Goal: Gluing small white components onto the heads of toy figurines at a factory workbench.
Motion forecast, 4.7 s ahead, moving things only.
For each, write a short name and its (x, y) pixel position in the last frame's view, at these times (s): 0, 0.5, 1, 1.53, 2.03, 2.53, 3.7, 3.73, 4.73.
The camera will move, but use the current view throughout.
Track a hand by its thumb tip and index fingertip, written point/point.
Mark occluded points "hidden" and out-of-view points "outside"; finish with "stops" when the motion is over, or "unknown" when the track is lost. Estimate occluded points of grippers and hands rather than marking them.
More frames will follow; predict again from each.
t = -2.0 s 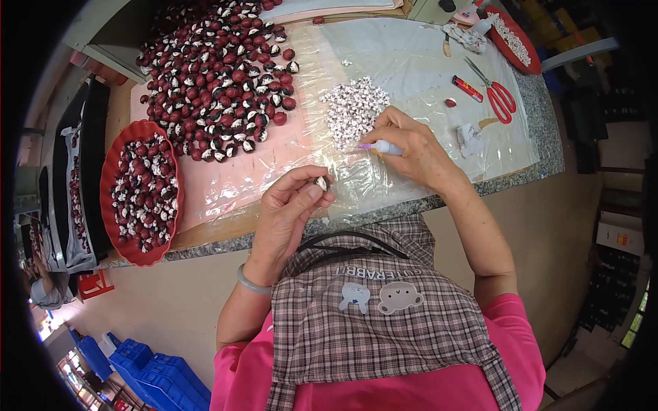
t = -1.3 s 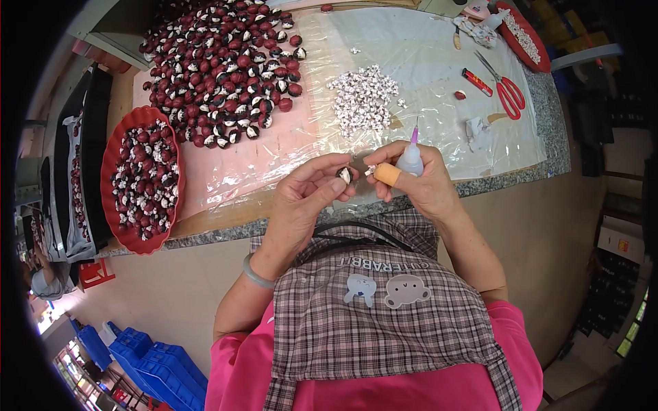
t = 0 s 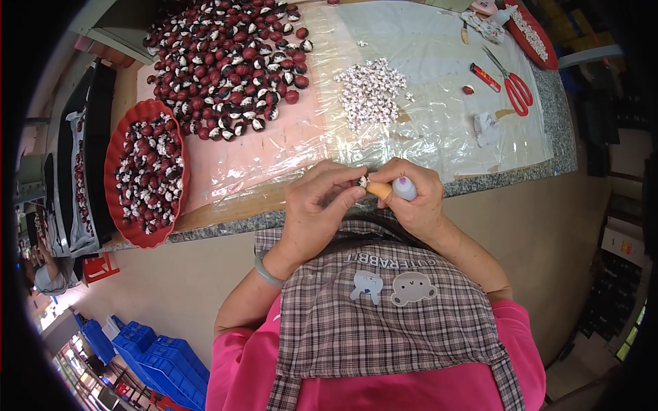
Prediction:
glue bottle with purple nozzle: (404, 188) (422, 168) (418, 161) (431, 147) (434, 167) (429, 169) (371, 128) (367, 129) (391, 157)
maroon, black and white figurine: (292, 98) (293, 99) (320, 132) (347, 166) (354, 168) (354, 172) (294, 163) (293, 164) (341, 173)
left hand: (361, 191)/(363, 169) (289, 110)/(295, 95) (306, 127)/(323, 116) (338, 164)/(349, 148) (344, 170)/(355, 151) (345, 174)/(356, 156) (284, 170)/(292, 148) (283, 170)/(292, 149) (340, 181)/(347, 156)
right hand: (373, 186)/(375, 179) (390, 170)/(389, 154) (408, 167)/(412, 143) (426, 150)/(431, 122) (433, 170)/(442, 128) (425, 175)/(434, 132) (370, 135)/(362, 118) (367, 136)/(357, 122) (363, 170)/(357, 162)

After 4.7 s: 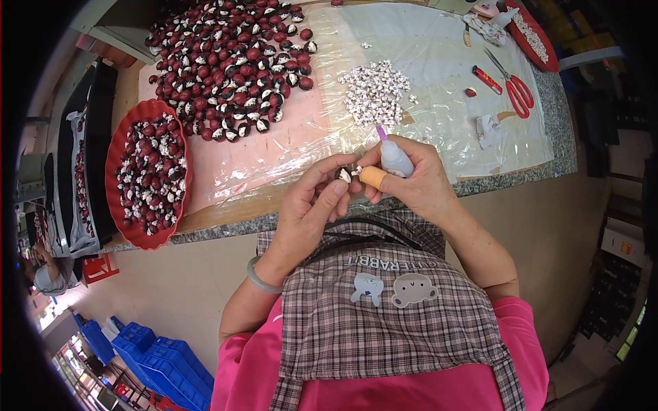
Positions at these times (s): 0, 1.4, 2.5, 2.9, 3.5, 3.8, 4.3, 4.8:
glue bottle with purple nozzle: (395, 158) (395, 169) (416, 156) (418, 157) (421, 154) (426, 157) (423, 173) (420, 176)
maroon, black and white figurine: (262, 125) (262, 125) hidden hidden (320, 168) (341, 177) (345, 180) (347, 183)
left hand: (344, 182)/(351, 157) (347, 184)/(354, 167) (262, 138)/(265, 120) (263, 135)/(266, 118) (324, 176)/(324, 154) (334, 181)/(341, 162) (342, 187)/(346, 168) (345, 188)/(349, 169)
right hand: (367, 172)/(361, 164) (364, 179)/(364, 171) (390, 164)/(394, 143) (399, 162)/(403, 139) (412, 160)/(413, 133) (417, 165)/(424, 126) (407, 185)/(423, 134) (400, 189)/(417, 139)

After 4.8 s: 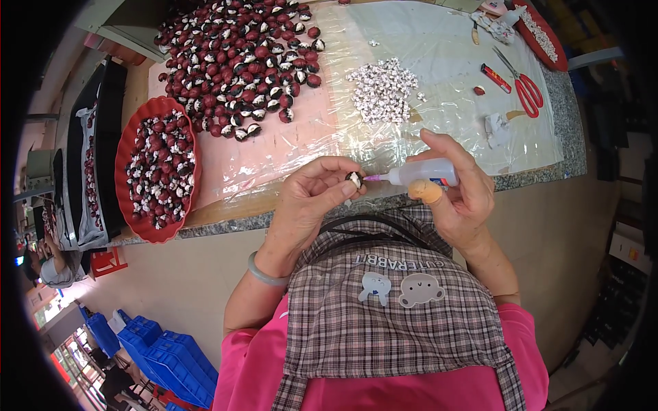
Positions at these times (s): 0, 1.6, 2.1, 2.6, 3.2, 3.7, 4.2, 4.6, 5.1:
glue bottle with purple nozzle: (426, 174) (420, 121) (437, 132) (421, 170) (411, 187) (420, 173) (418, 178) (425, 174) (438, 148)
maroon, black and white figurine: (354, 180) (332, 170) (347, 172) (364, 175) (366, 180) (336, 164) hidden hidden hidden
maroon, black and white figurine: (286, 115) (286, 115) (286, 115) (286, 115) (286, 115) (286, 115) (284, 117) (282, 119) (327, 147)
small white component: hidden hidden (406, 140) (378, 177) (370, 179) (339, 164) hidden hidden hidden
left hand: (351, 185)/(355, 166) (328, 176)/(335, 159) (344, 175)/(353, 159) (361, 181)/(373, 161) (364, 186)/(374, 165) (330, 165)/(341, 147) (288, 119)/(284, 112) (284, 127)/(284, 108) (314, 148)/(327, 133)
right hand: (406, 187)/(423, 136) (420, 124)/(407, 111) (410, 143)/(406, 138) (392, 180)/(386, 170) (389, 186)/(381, 174) (386, 176)/(383, 152) (389, 180)/(389, 163) (395, 178)/(394, 163) (437, 151)/(430, 131)

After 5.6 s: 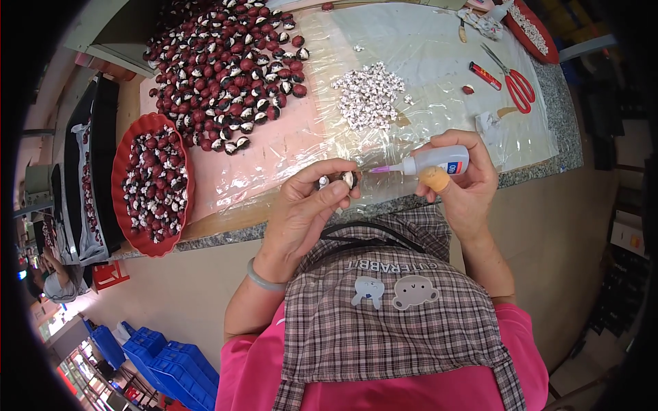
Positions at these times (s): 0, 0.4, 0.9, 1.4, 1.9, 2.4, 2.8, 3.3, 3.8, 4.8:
glue bottle with purple nozzle: (437, 161) (428, 178) (424, 179) (439, 157) (415, 135) (401, 128) (411, 154) (400, 179) (397, 177) (411, 155)
maroon, black and white figurine: (324, 182) (326, 183) (328, 184) (321, 182) (314, 184) (315, 185) (326, 188) (333, 194) (334, 186) hidden
small white component: hidden hidden hidden hidden hidden hidden (376, 165) (360, 184) (357, 178) hidden
left hand: (342, 186)/(351, 166) (347, 188)/(352, 169) (349, 188)/(354, 170) (339, 186)/(347, 165) (330, 186)/(339, 163) (331, 184)/(340, 164) (346, 184)/(354, 162) (353, 193)/(358, 172) (349, 185)/(357, 170) (270, 119)/(266, 110)
right hand: (424, 167)/(434, 137) (412, 187)/(424, 151) (405, 189)/(419, 153) (432, 162)/(440, 132) (401, 136)/(401, 119) (393, 131)/(392, 120) (385, 163)/(380, 158) (372, 185)/(371, 178) (371, 182)/(371, 166) (400, 156)/(406, 147)

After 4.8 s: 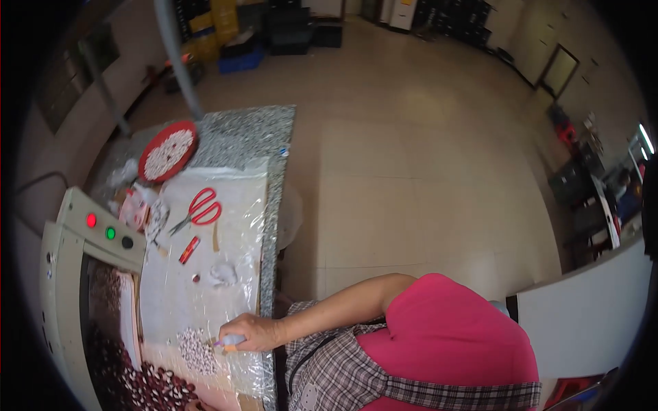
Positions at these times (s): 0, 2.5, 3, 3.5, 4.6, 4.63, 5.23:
glue bottle with purple nozzle: (232, 340) (217, 343) (228, 317) (239, 355) (241, 378) stops
maroon, black and white figurine: hidden (255, 339) (242, 389) (248, 404) (252, 400) stops
left hand: (202, 401)/(196, 400) (250, 345)/(248, 325) (246, 397)/(235, 377) (250, 410)/(240, 399) (254, 404)/(245, 395) stops
right hand: (230, 350)/(226, 342) (252, 346)/(223, 347) (229, 323)/(219, 314) (241, 363)/(225, 350) (245, 385)/(219, 367) (246, 386)/(220, 367) (251, 387)/(224, 375)

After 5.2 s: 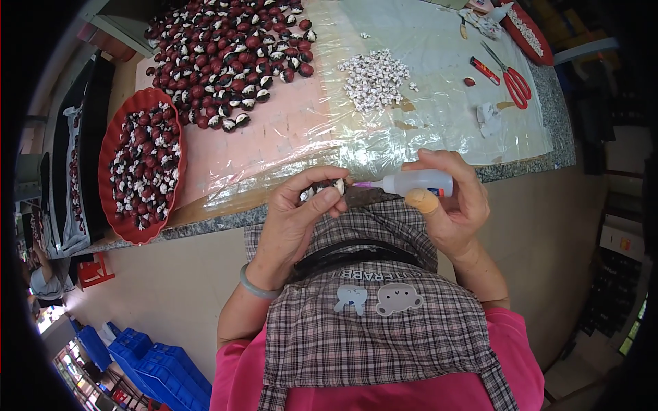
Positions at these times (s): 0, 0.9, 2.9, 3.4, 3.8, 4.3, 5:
glue bottle with purple nozzle: (419, 185) (387, 109) (405, 165) (411, 169) (417, 164) (428, 173) (419, 178)
maroon, black and white figurine: (338, 186) (323, 182) hidden hidden hidden hidden hidden
maroon, black and white figurine: (243, 120) (243, 120) (243, 120) (250, 126) (327, 168) (342, 178) (344, 181)
left hand: (334, 193)/(341, 172) (317, 188)/(327, 166) (164, 150)/(158, 121) (254, 139)/(254, 116) (316, 171)/(328, 151) (336, 185)/(341, 162) (341, 188)/(346, 166)
right hand: (401, 197)/(420, 154) (380, 115)/(387, 99) (377, 171)/(372, 156) (388, 176)/(391, 154) (407, 166)/(405, 144) (418, 179)/(432, 130) (402, 188)/(418, 138)

